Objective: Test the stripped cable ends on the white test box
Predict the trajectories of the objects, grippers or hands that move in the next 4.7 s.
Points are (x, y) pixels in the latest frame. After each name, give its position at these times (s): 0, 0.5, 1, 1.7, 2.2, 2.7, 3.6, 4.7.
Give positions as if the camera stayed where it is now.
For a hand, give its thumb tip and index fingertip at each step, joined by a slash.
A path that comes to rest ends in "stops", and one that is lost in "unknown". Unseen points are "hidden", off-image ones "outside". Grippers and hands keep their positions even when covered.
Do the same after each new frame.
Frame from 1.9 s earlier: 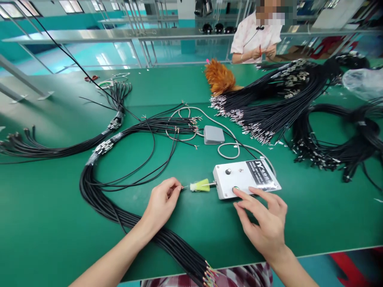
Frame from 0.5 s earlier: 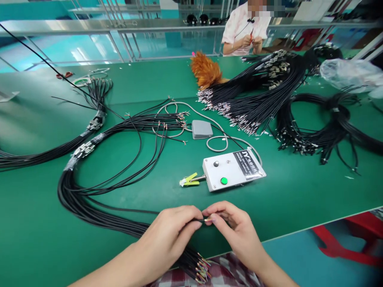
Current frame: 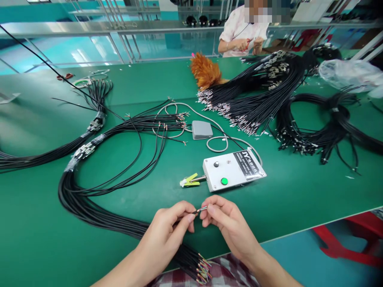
black cable with stripped end: (197, 212) (195, 208) (197, 210) (174, 190) (177, 185) (178, 184) (88, 144) hidden
left hand: (195, 213)/(197, 227) (197, 211)/(202, 206) (193, 210)/(196, 221) (172, 188)/(173, 195) (177, 183)/(176, 190) (178, 182)/(178, 189) (93, 128)/(102, 144) (184, 242)/(188, 246)
right hand: (207, 206)/(203, 209) (195, 212)/(197, 218) (204, 209)/(202, 214) (195, 183)/(193, 181) (196, 178)/(197, 183) (219, 184)/(216, 181) (227, 215)/(221, 215) (216, 218)/(209, 219)

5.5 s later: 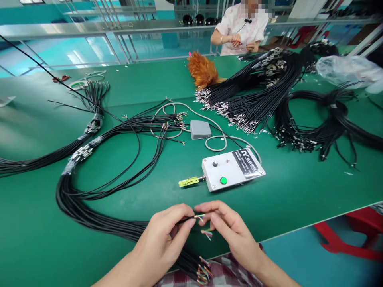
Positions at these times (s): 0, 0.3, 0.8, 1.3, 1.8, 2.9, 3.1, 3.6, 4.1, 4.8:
black cable with stripped end: (194, 217) (192, 211) (194, 216) (192, 220) (186, 215) (191, 217) (192, 216) (191, 217) (170, 189) (177, 185)
left hand: (193, 220)/(195, 229) (193, 214)/(192, 225) (190, 219)/(198, 224) (188, 222)/(194, 231) (185, 217)/(189, 219) (191, 212)/(188, 224) (193, 213)/(189, 226) (184, 217)/(194, 228) (170, 187)/(170, 195) (176, 184)/(176, 192)
right hand: (211, 213)/(201, 213) (200, 213)/(197, 212) (199, 219)/(200, 222) (199, 225)/(195, 227) (189, 218)/(190, 226) (200, 215)/(199, 223) (202, 212)/(200, 218) (191, 218)/(194, 222) (195, 181)/(196, 184) (199, 178)/(196, 183)

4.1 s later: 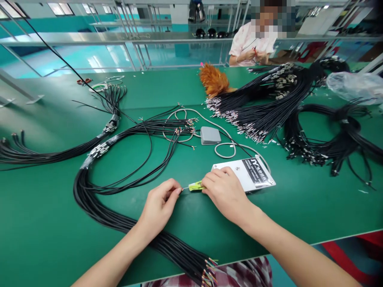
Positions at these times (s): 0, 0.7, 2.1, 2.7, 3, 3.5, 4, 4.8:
black cable with stripped end: (182, 190) (188, 186) (122, 147) hidden hidden hidden hidden hidden
black cable with stripped end: hidden hidden hidden hidden (208, 231) (205, 216) (204, 215) (201, 218)
left hand: (182, 187)/(181, 196) (186, 185)/(187, 193) (108, 127)/(110, 145) (188, 255)/(191, 266) (200, 232)/(209, 231) (200, 217)/(204, 228) (202, 215)/(203, 230) (202, 212)/(198, 217)
right hand: (205, 184)/(205, 187) (208, 182)/(206, 187) (224, 240)/(217, 236) (228, 247)/(214, 248) (215, 259)/(199, 266) (216, 211)/(211, 217) (212, 209)/(210, 218) (199, 220)/(203, 226)

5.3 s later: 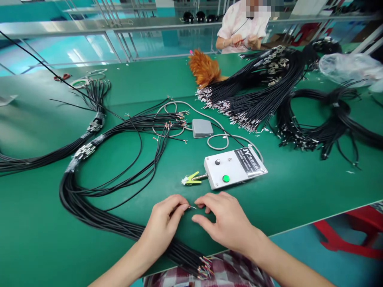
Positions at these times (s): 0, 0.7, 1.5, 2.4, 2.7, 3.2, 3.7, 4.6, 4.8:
black cable with stripped end: (189, 207) (176, 186) (179, 183) (81, 120) hidden hidden hidden hidden hidden
black cable with stripped end: hidden hidden hidden hidden hidden (192, 230) (192, 207) (188, 201) (188, 205)
left hand: (187, 203)/(189, 213) (176, 184)/(177, 191) (179, 181)/(179, 189) (101, 116)/(91, 116) (181, 222)/(187, 223) (184, 232)/(187, 236) (190, 209)/(195, 217) (189, 201)/(190, 213) (192, 211)/(190, 209)
right hand: (193, 215)/(195, 208) (196, 176)/(197, 181) (236, 182)/(231, 181) (220, 217)/(213, 219) (218, 216)/(210, 214) (215, 218)/(208, 217) (201, 205)/(197, 205) (193, 202)/(191, 208) (196, 201)/(195, 207)

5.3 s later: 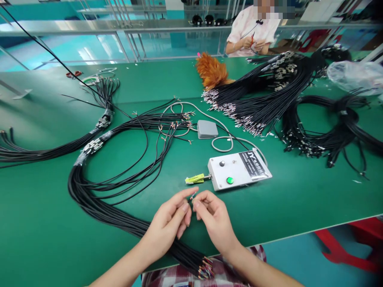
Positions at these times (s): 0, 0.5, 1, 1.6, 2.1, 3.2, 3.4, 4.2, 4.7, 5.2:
black cable with stripped end: (191, 199) (192, 201) (190, 198) (178, 186) (179, 183) (183, 182) (178, 183) hidden hidden hidden
left hand: (193, 200)/(197, 193) (194, 198)/(189, 198) (192, 195)/(189, 197) (181, 184)/(179, 186) (182, 180)/(179, 183) (187, 179)/(182, 181) (182, 179)/(178, 183) (156, 162)/(155, 164) (196, 248)/(199, 251) (195, 252)/(206, 251)
right hand: (193, 201)/(194, 209) (197, 205)/(197, 212) (195, 205)/(196, 200) (198, 184)/(198, 185) (201, 177)/(200, 181) (233, 196)/(232, 199) (233, 192)/(233, 196) (220, 213)/(214, 214) stops

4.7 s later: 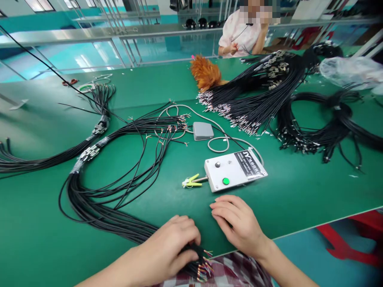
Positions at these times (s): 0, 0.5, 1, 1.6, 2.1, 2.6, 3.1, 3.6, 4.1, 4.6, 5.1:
black cable with stripped end: (200, 250) (202, 250) (194, 204) (196, 204) (192, 206) (178, 194) (179, 185) (181, 185) (169, 184) (116, 154) hidden
left hand: (194, 251)/(197, 253) (194, 255)/(205, 254) (198, 205)/(195, 209) (200, 202)/(198, 206) (188, 202)/(191, 212) (176, 192)/(178, 197) (177, 184)/(179, 190) (179, 184)/(181, 189) (171, 184)/(169, 189) (116, 144)/(111, 147) (184, 256)/(185, 269)
right hand: (217, 214)/(211, 215) (216, 212)/(211, 214) (201, 212)/(199, 206) (193, 204)/(198, 213) (199, 208)/(197, 206) (192, 187)/(190, 183) (197, 180)/(197, 185) (225, 183)/(221, 179) (231, 194)/(227, 195) (224, 216)/(213, 218) (223, 216)/(212, 218)

